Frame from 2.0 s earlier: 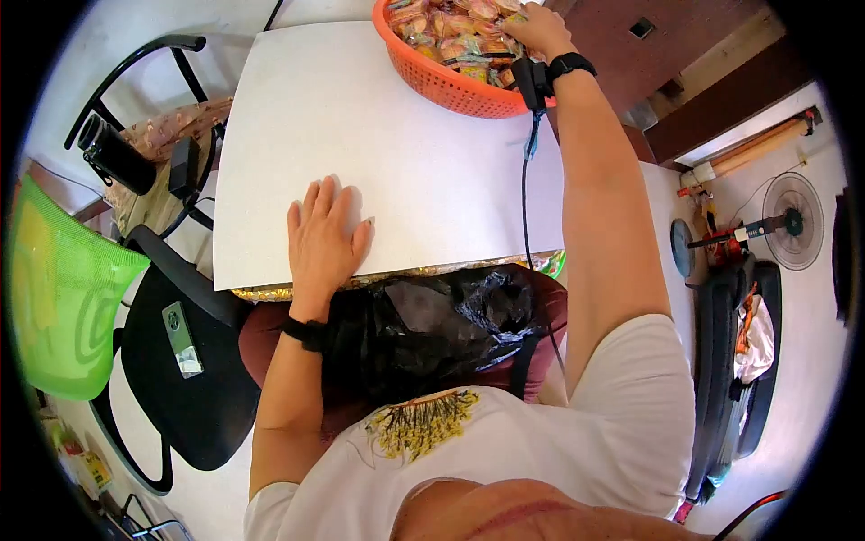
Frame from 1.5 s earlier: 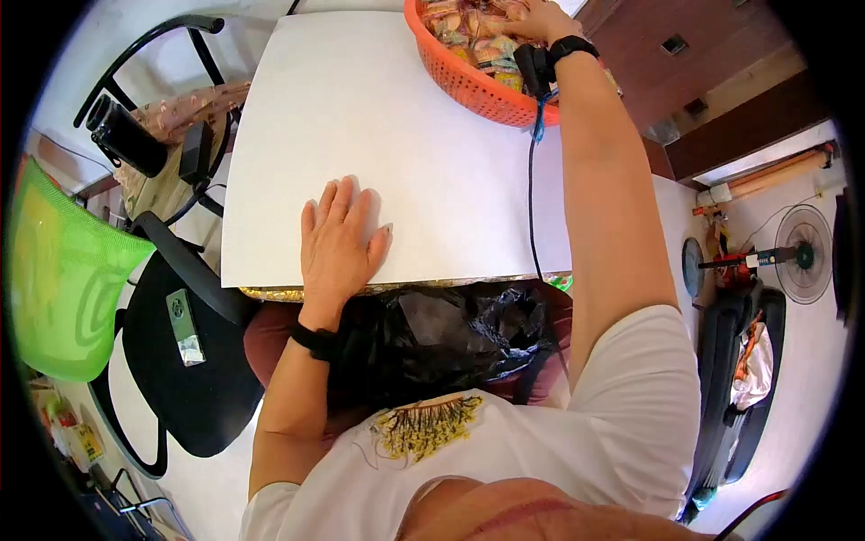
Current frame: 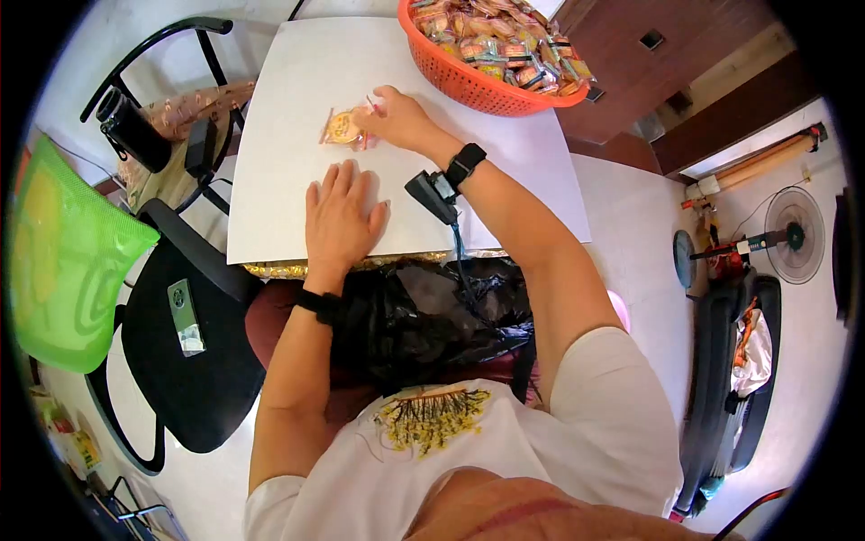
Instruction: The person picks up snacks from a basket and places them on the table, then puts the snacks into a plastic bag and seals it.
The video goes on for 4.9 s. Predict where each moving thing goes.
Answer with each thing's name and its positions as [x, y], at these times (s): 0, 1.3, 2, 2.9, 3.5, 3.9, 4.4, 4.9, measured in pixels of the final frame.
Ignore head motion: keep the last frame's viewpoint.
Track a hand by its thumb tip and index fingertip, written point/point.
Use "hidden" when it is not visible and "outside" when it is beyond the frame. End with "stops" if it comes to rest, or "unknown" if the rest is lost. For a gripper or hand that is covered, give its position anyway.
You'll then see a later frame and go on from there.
orange plastic basket of snacks: [492, 57] [492, 57] [492, 57] [507, 86] [506, 100] [506, 100] [506, 100] [485, 96]
wrapped round biscuit: [342, 128] [322, 139] stops
wrapped round biscuit: hidden [513, 7] [375, 108] [385, 103] stops
wrapped round biscuit: hidden hidden hidden hidden [441, 42] [436, 41] [375, 147] [386, 145]
right hand: [358, 121]/[376, 101] outside/[516, 1] [384, 88]/[384, 75] [541, 144]/[519, 119] [445, 48]/[439, 33] [433, 33]/[437, 13] [368, 166]/[366, 128] [495, 153]/[501, 142]

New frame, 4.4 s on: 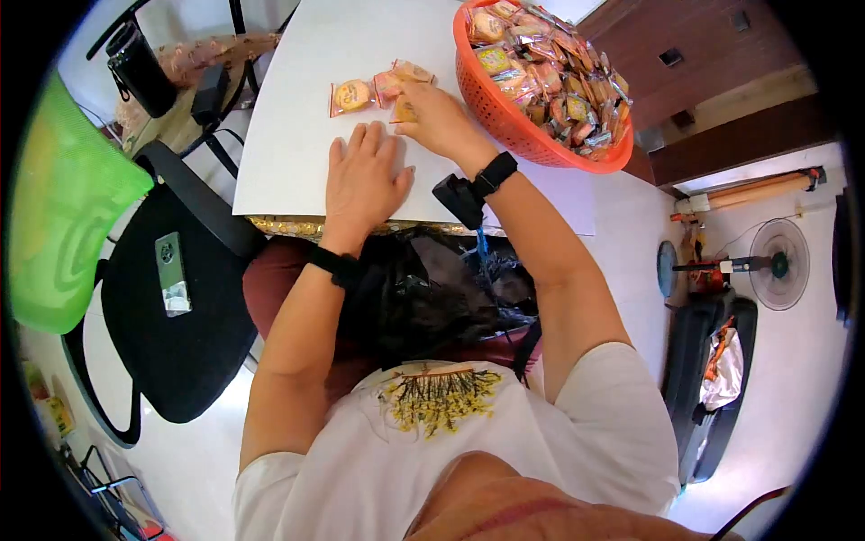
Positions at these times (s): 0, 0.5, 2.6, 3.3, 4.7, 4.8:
orange plastic basket of snacks: [541, 88] [517, 81] hidden [592, 118] stops
wrapped round biscuit: hidden hidden hidden [351, 56] [347, 87] [347, 87]
wrapped round biscuit: hidden hidden hidden hidden [578, 112] [611, 95]
right hand: [397, 129]/[400, 92] [526, 136]/[533, 127] unknown

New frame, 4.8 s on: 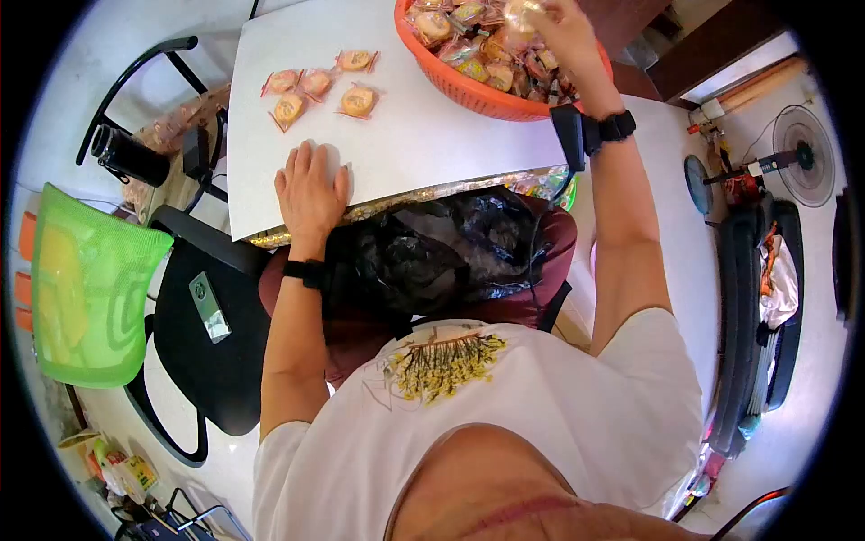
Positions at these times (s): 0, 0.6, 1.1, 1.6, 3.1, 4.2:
wrapped round biscuit: [522, 15] [358, 85] stops
wrapped round biscuit: [432, 26] [432, 26] [423, 30] [346, 62] [348, 70] [348, 70]
wrapped round biscuit: hidden hidden hidden hidden [349, 11] [326, 116]
right hand: [519, 16]/[525, 8] [362, 84]/[363, 66] [428, 26]/[421, 20] [351, 60]/[346, 44] [364, 29]/[349, 11] [567, 82]/[545, 77]

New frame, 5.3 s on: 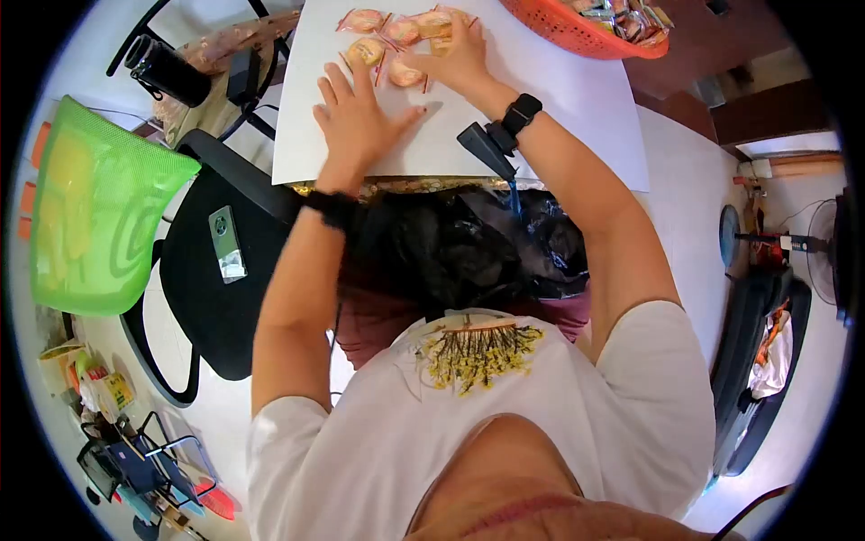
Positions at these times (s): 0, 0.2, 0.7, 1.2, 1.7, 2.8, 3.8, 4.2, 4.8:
wrapped round biscuit: [362, 20] [360, 20] [343, 11] hidden hidden hidden hidden hidden hidden
wrapped round biscuit: [401, 30] [396, 27] [369, 11] hidden hidden hidden hidden hidden hidden
wrapped round biscuit: [406, 70] [400, 60] [381, 28] hidden hidden hidden hidden hidden hidden
clear zip plastic bag: hidden hidden hidden hidden [522, 260] [574, 276] [551, 259] [557, 269] [570, 212]
left hand: [411, 110]/[357, 59] [404, 84]/[356, 35] [389, 47]/[348, 9] [345, 83]/[314, 51] [484, 275]/[497, 257] [531, 275]/[516, 227] [447, 183]/[439, 154] [495, 209]/[500, 183] [467, 163]/[468, 159]
right hand: [405, 60]/[459, 11] [399, 65]/[427, 5] [380, 26]/outside [520, 201]/[507, 169] [499, 307]/[498, 293] [598, 268]/[583, 260] [620, 236]/[613, 235] [644, 235]/[632, 221] [658, 205]/[645, 201]

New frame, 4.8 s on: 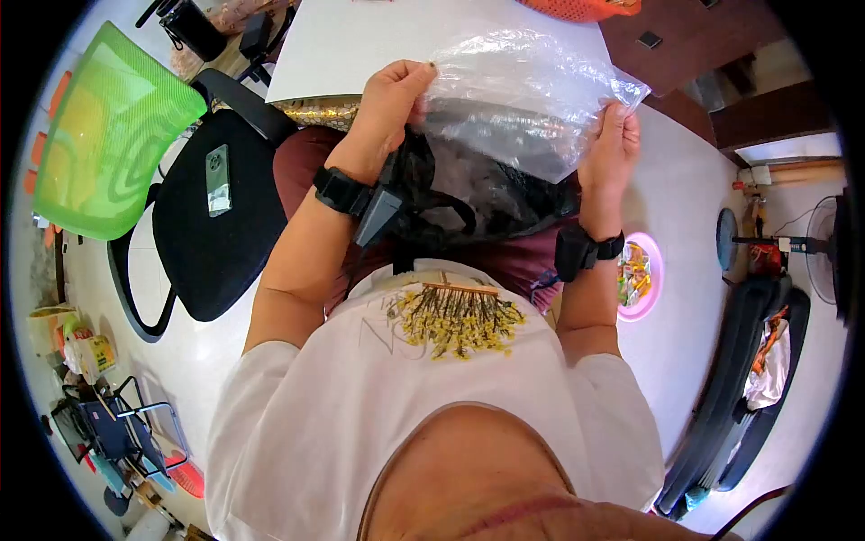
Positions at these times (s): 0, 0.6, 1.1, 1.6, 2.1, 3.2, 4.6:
clear zip plastic bag: [524, 101] [510, 88] [475, 37] [449, 71] [439, 69] [463, 60] [452, 51]
left hand: [429, 65]/[434, 71] [407, 32]/[411, 33] [416, 28]/[410, 5] [434, 84]/[443, 60] [402, 5]/[390, 0] [444, 50]/[450, 23] [414, 71]/[417, 70]
right hand: [618, 105]/[605, 102] [613, 86]/[601, 83] [475, 78]/[471, 70] [476, 41]/[486, 27] [476, 12]/[477, 14] [475, 58]/[489, 29] [465, 82]/[467, 82]

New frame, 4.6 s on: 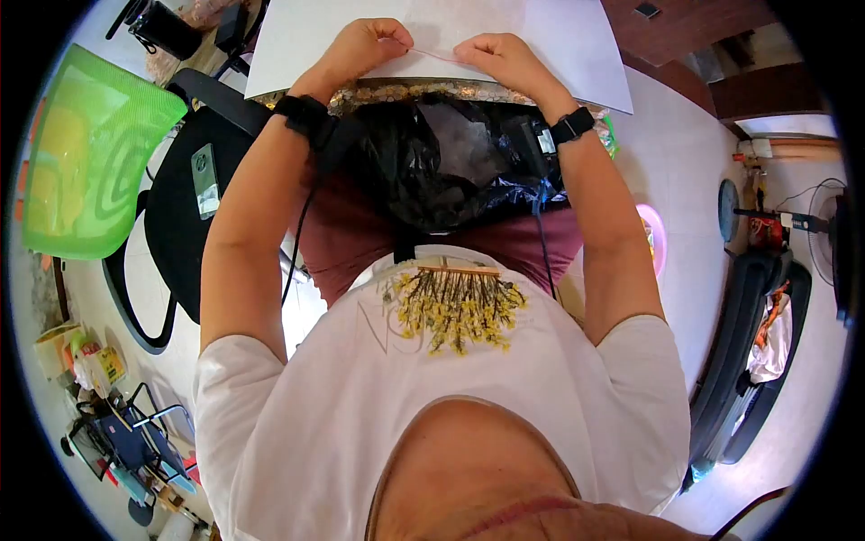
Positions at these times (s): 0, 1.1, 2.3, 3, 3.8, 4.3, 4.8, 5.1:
wrapped round biscuit: outside outside outside [371, 21] [442, 32] [457, 26] [452, 20] [439, 9]
clear zip plastic bag: [443, 27] [443, 22] [479, 14] [479, 19] [501, 17] [511, 16] [489, 0] [476, 3]
left hand: [402, 50]/[406, 49] [437, 94]/[440, 63] [354, 6]/outside [361, 22]/[350, 17] [429, 50]/[400, 23] [434, 43]/[429, 16] [442, 39]/[435, 26] [436, 30]/[436, 22]
right hand: [460, 59]/[461, 59] [464, 57]/[472, 53] [468, 58]/[472, 57] [469, 54]/[472, 55] [469, 58]/[467, 55] [468, 60]/[468, 56] [478, 53]/[480, 50] [474, 55]/[473, 50]

